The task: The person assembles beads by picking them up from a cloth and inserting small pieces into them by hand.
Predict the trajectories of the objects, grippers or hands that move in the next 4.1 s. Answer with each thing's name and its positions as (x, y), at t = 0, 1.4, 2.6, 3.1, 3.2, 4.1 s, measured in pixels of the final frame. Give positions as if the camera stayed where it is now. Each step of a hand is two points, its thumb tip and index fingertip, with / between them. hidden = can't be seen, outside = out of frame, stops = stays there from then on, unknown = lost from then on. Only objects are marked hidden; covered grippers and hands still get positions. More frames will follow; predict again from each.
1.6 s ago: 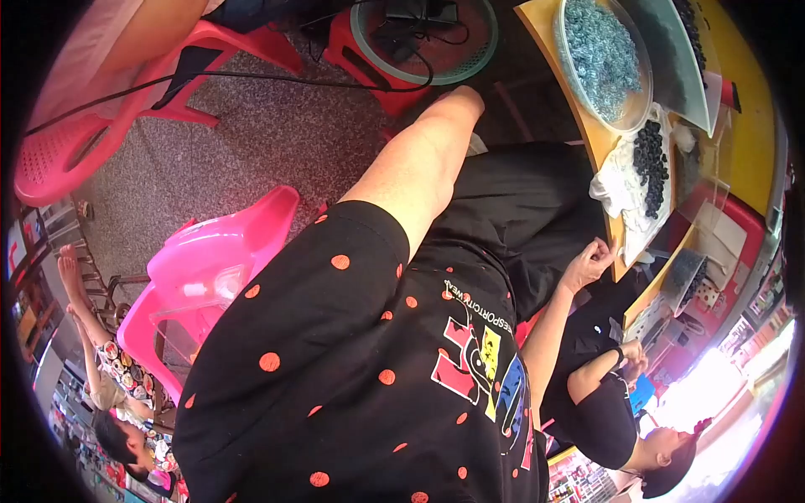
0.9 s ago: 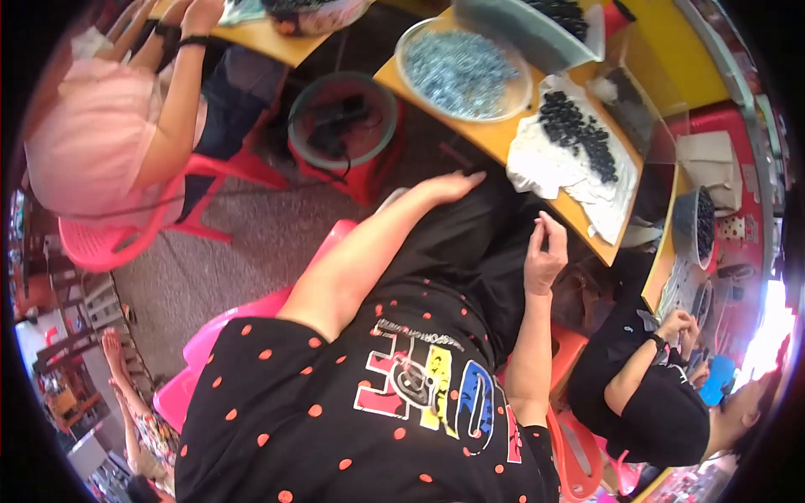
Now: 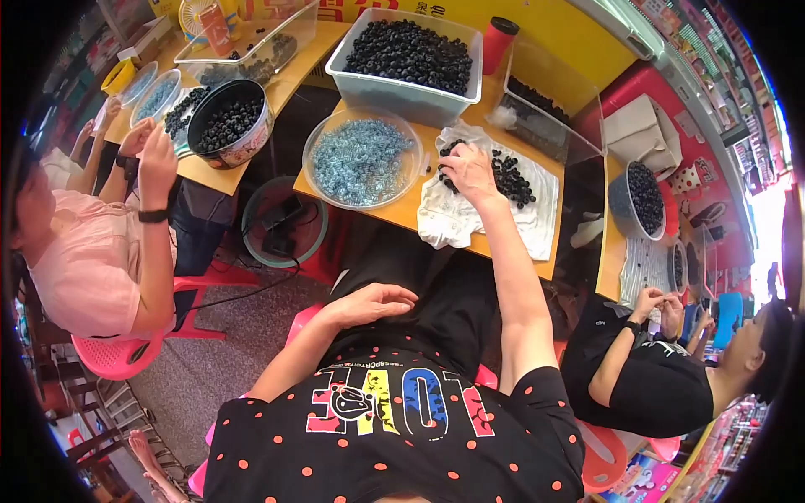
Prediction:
black bead: hidden (428, 230) (413, 226) stops
left hand: (408, 308)/(417, 300) (420, 231)/(423, 225) (403, 229)/(407, 223) (400, 228)/(401, 223) (400, 228)/(402, 223) (399, 222)/(405, 215)
right hand: (446, 168)/(444, 163) (452, 203)/(447, 189) (420, 232)/(423, 225) (420, 227)/(417, 218) (435, 187)/(435, 180) (458, 194)/(450, 187)

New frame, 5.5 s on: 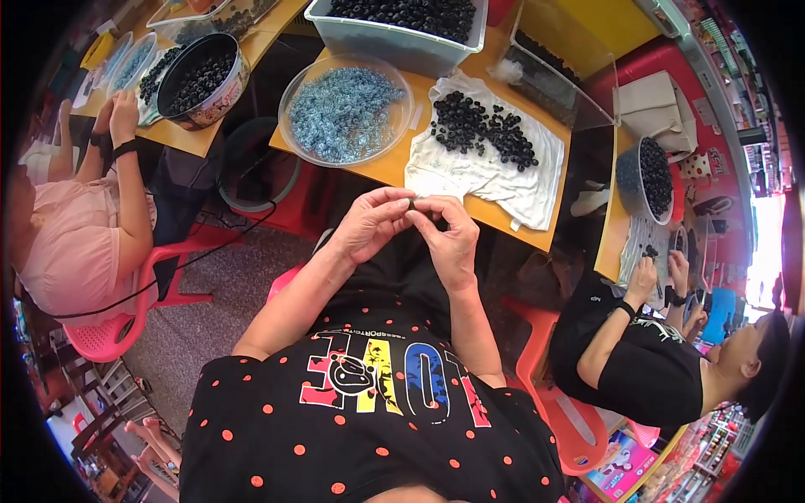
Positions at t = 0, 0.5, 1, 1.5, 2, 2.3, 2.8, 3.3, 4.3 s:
black bead: hidden hidden hidden hidden (458, 139) (456, 176) (418, 199) (419, 193) (397, 199)
left hand: (398, 200)/(407, 191) (403, 227)/(419, 211) (456, 69)/(458, 71) (449, 144)/(455, 138) (454, 142)/(462, 134) (447, 171)/(456, 166) (410, 196)/(417, 189) (411, 192)/(416, 184) (386, 197)/(393, 191)
right hand: (415, 215)/(421, 202) (408, 235)/(408, 220) (467, 233)/(465, 214) (474, 231)/(471, 217) (480, 233)/(479, 218) (478, 226)/(475, 216) (454, 194)/(458, 186) (454, 192)/(454, 184) (461, 179)/(462, 172)

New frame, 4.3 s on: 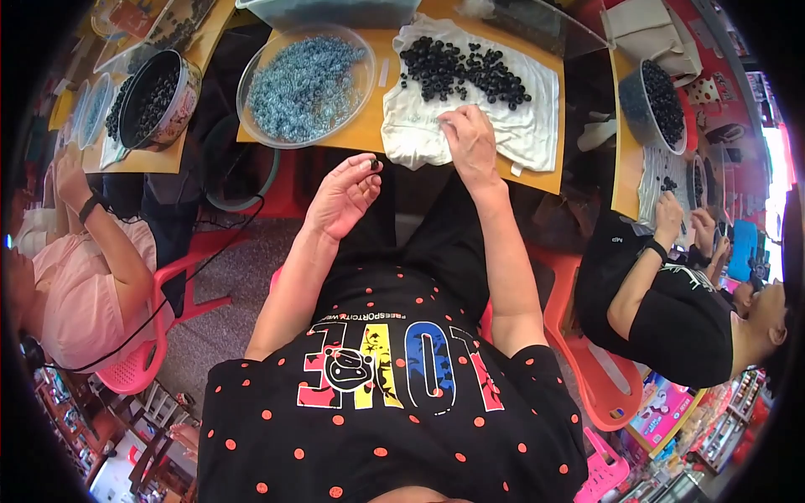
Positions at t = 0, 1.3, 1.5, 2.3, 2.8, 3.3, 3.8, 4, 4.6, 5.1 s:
black bead: (375, 165) (413, 172) (409, 171) (395, 166) (400, 145) (411, 141) (413, 155) (415, 173) (424, 179) hidden
left hand: (362, 166)/(369, 157) (400, 175)/(408, 167) (399, 187)/(410, 184) (381, 167)/(391, 157) (387, 147)/(395, 136) (398, 141)/(404, 134) (399, 151)/(407, 144) (406, 170)/(408, 158) (412, 174)/(424, 163) (433, 16)/(431, 17)
right hand: (444, 129)/(444, 121) (415, 183)/(418, 161) (408, 197)/(405, 167) (470, 101)/(474, 97) (451, 110)/(458, 106) (420, 156)/(428, 145) (415, 166)/(424, 148) (411, 187)/(409, 160) (427, 185)/(431, 154) (458, 184)/(451, 168)

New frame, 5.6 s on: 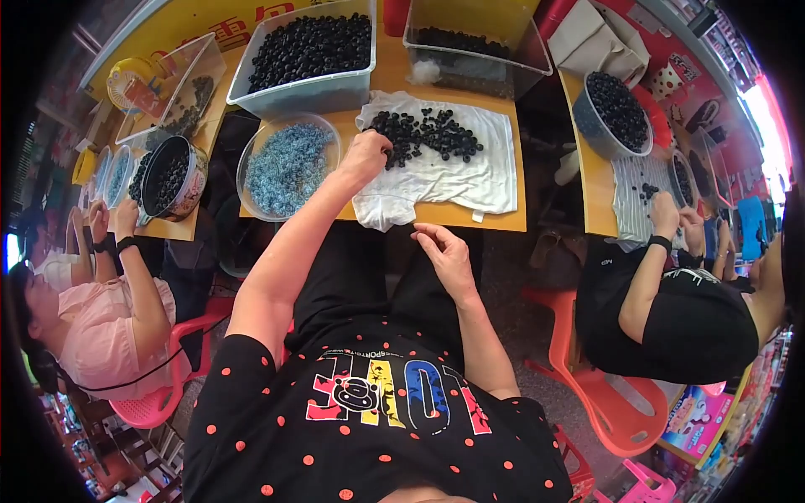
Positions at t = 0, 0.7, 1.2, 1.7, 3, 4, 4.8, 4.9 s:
black bead: hidden (402, 155) (397, 206) (380, 214) (340, 256) (323, 202) (355, 219) (356, 220)
left hand: (381, 152)/(389, 144) (394, 159)/(398, 154) (397, 211)/(399, 202) (375, 216)/(378, 209) (332, 252)/(338, 248) (314, 206)/(319, 198) (347, 221)/(357, 215) (350, 229)/(361, 223)
right hand: (421, 236)/(418, 227) (416, 238)/(412, 232) (408, 209)/(405, 200) (414, 190)/(416, 184) (326, 175)/(332, 166) (332, 196)/(332, 191) (354, 227)/(356, 209) (357, 232)/(359, 215)

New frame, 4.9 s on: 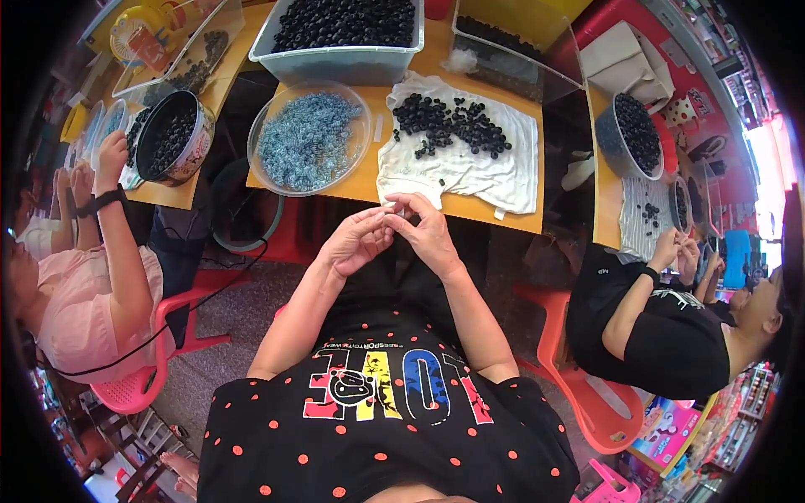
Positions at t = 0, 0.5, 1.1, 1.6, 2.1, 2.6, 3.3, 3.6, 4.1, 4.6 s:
black bead: (388, 205) (388, 208) (403, 195) (405, 203) hidden hidden hidden hidden hidden hidden
small black insert piece: (441, 181) (445, 184) (403, 199) hidden hidden hidden hidden hidden hidden hidden
left hand: (379, 214)/(390, 209) (379, 205)/(387, 204) (390, 195)/(396, 187) (392, 201)/(400, 194) (398, 225)/(409, 216) (396, 109)/(403, 111) (427, 134)/(432, 129) (428, 137)/(439, 133) (433, 147)/(442, 140) (418, 156)/(431, 147)
right hand: (390, 218)/(392, 200) (441, 184)/(444, 176) (408, 206)/(414, 199) (406, 215)/(414, 206) (402, 231)/(402, 215) (461, 229)/(452, 212) (464, 228)/(459, 219) (462, 228)/(459, 220) (462, 228)/(458, 219) (447, 230)/(442, 222)

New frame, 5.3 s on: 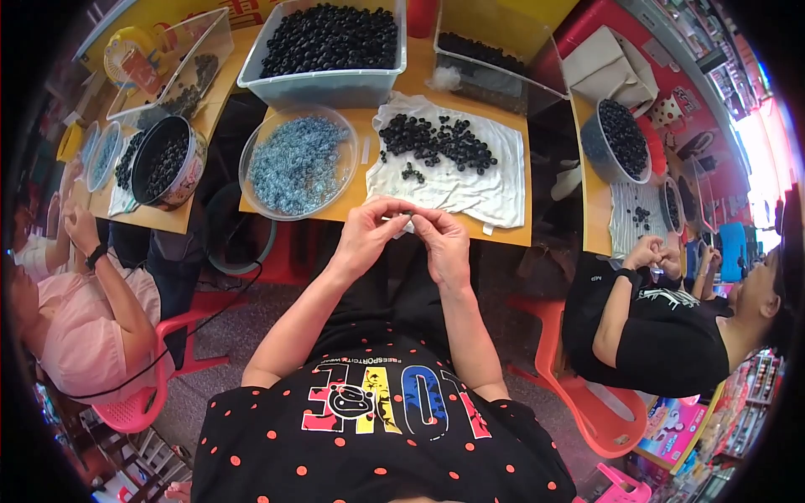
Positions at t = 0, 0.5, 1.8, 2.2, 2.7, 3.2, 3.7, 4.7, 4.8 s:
black bead: (410, 215) (416, 226) (385, 222) (386, 225) (390, 236) (391, 239) (388, 231) (395, 215) (396, 215)
small black insert piece: hidden hidden (440, 182) (440, 182) (440, 182) (440, 182) (431, 194) (410, 219) (408, 221)
left hand: (406, 218)/(413, 208) (411, 230)/(418, 219) (374, 222)/(380, 215) (378, 225)/(384, 218) (380, 237)/(388, 230) (384, 234)/(393, 232) (377, 230)/(387, 225) (382, 215)/(389, 209) (383, 216)/(390, 210)
right hand: (417, 220)/(415, 208) (424, 226)/(423, 218) (396, 227)/(397, 220) (396, 232)/(398, 226) (395, 244)/(396, 225) (396, 231)/(391, 220) (444, 188)/(444, 184) (418, 223)/(416, 212) (413, 226)/(415, 214)

